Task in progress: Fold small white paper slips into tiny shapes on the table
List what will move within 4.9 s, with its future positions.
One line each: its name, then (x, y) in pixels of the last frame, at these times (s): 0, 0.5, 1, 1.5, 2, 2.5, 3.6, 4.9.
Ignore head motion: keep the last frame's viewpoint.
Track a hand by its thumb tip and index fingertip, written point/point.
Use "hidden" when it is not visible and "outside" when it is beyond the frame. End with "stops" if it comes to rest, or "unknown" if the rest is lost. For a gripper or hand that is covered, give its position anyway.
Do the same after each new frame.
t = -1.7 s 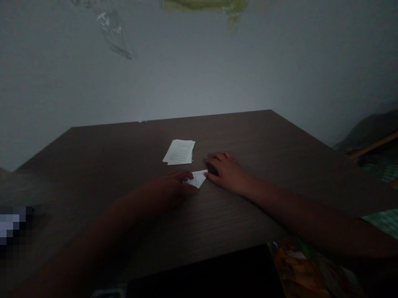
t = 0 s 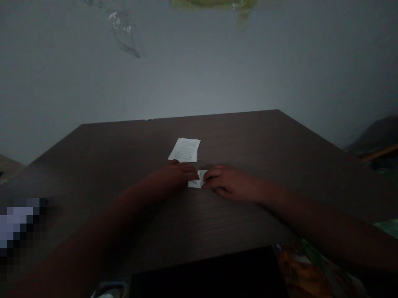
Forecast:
left hand: (186, 181)/(199, 184) (191, 186)/(197, 190) (194, 181)/(196, 186) (197, 180)/(198, 181) (197, 179)/(198, 180) (197, 178)/(198, 179) (198, 184)/(199, 181) (199, 184)/(200, 181)
right hand: (213, 188)/(200, 191) (217, 183)/(200, 191) (216, 186)/(201, 194) (214, 185)/(199, 191) (211, 190)/(199, 193) (211, 192)/(201, 193) (213, 183)/(198, 183) (214, 185)/(200, 191)

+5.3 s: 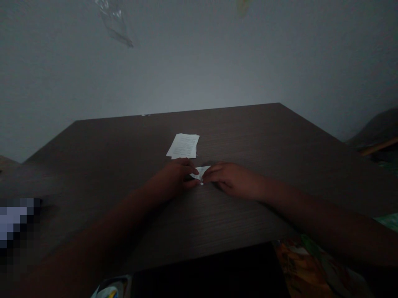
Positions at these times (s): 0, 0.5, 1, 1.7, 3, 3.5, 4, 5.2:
left hand: (198, 182)/(199, 177) (198, 181)/(198, 177) (198, 181)/(198, 177) (197, 181)/(200, 180) (196, 179)/(197, 178) (190, 174)/(189, 173) (190, 179)/(195, 179) (196, 175)/(194, 176)
right hand: (215, 181)/(199, 187) (216, 182)/(198, 188) (213, 184)/(197, 189) (212, 185)/(200, 189) (211, 186)/(200, 191) (211, 185)/(201, 191) (211, 180)/(202, 186) (204, 180)/(205, 181)

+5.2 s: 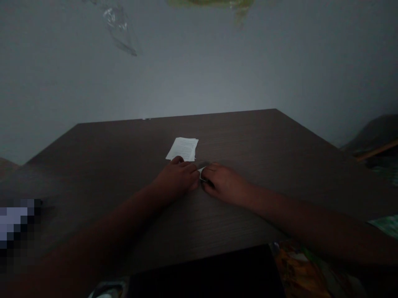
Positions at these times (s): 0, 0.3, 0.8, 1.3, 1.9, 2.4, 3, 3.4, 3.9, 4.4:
left hand: (195, 178)/(193, 179) (196, 175)/(197, 176) (195, 174)/(195, 180) (192, 170)/(194, 172) (186, 169)/(185, 176) (199, 171)/(202, 173) (189, 167)/(189, 172) (197, 172)/(197, 176) (186, 170)/(186, 176) (197, 174)/(199, 177)
right hand: (202, 183)/(203, 184) (202, 176)/(203, 181) (205, 176)/(201, 182) (206, 172)/(204, 177) (208, 172)/(202, 176) (205, 174)/(202, 178) (209, 171)/(205, 173) (206, 173)/(203, 176) (209, 170)/(205, 174) (205, 175)/(201, 180)

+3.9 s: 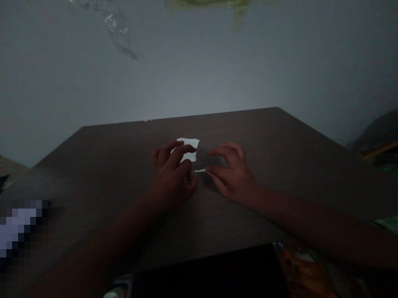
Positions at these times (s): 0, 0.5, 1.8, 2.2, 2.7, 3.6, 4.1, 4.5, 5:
left hand: (189, 170)/(189, 176) (199, 174)/(202, 177) (189, 169)/(190, 175) (197, 170)/(198, 174) (204, 173)/(204, 179) (205, 172)/(204, 176) (202, 172)/(201, 180) stops
right hand: (211, 171)/(208, 174) (208, 175)/(204, 180) (213, 169)/(207, 171) (212, 168)/(205, 166) (211, 170)/(208, 173) (210, 172)/(207, 175) (216, 167)/(213, 170) (214, 170)/(209, 171) (213, 170)/(210, 173)

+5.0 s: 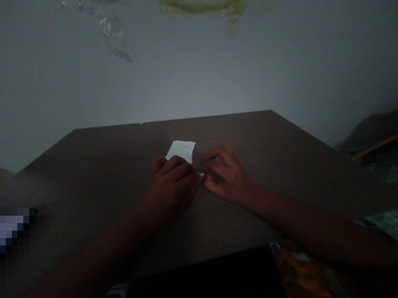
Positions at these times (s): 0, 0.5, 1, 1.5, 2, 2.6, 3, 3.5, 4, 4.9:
small folded white paper slip: (200, 175) (199, 174) (198, 171) (199, 173) (197, 169) (201, 173) (198, 169) (200, 184) (200, 189) (197, 196)
left hand: (198, 175)/(196, 185) (197, 174)/(194, 182) (195, 173)/(192, 181) (198, 173)/(196, 182) (192, 169)/(192, 175) (201, 174)/(198, 182) (193, 170)/(193, 175) (197, 192)/(200, 191) (195, 197)/(203, 192) (179, 194)/(192, 204)
right hand: (208, 172)/(206, 175) (207, 175)/(203, 176) (208, 169)/(206, 170) (205, 173)/(202, 176) (217, 162)/(213, 162) (206, 174)/(204, 178) (216, 160)/(215, 162) (214, 167)/(211, 169) (212, 186)/(208, 192) (203, 197)/(201, 194)

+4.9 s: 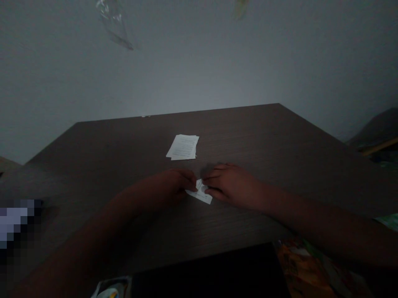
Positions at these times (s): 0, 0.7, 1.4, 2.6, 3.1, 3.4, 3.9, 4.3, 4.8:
small folded white paper slip: (200, 191) (202, 192) (202, 190) (202, 190) (202, 189) (201, 189) (200, 188) (198, 186) (199, 183)
left hand: (182, 190)/(195, 200) (181, 191)/(200, 198) (182, 202)/(204, 207) (191, 195)/(194, 200) (198, 189)/(198, 193) (199, 187)/(196, 191) (197, 187)/(192, 189) (193, 185)/(194, 182) (195, 184)/(201, 177)
right hand: (206, 192)/(204, 190) (201, 189)/(201, 187) (202, 190)/(200, 187) (204, 200)/(202, 189) (204, 187)/(205, 190) (203, 186)/(205, 186) (202, 182)/(207, 181) (200, 181)/(206, 179) (200, 178)/(205, 171)

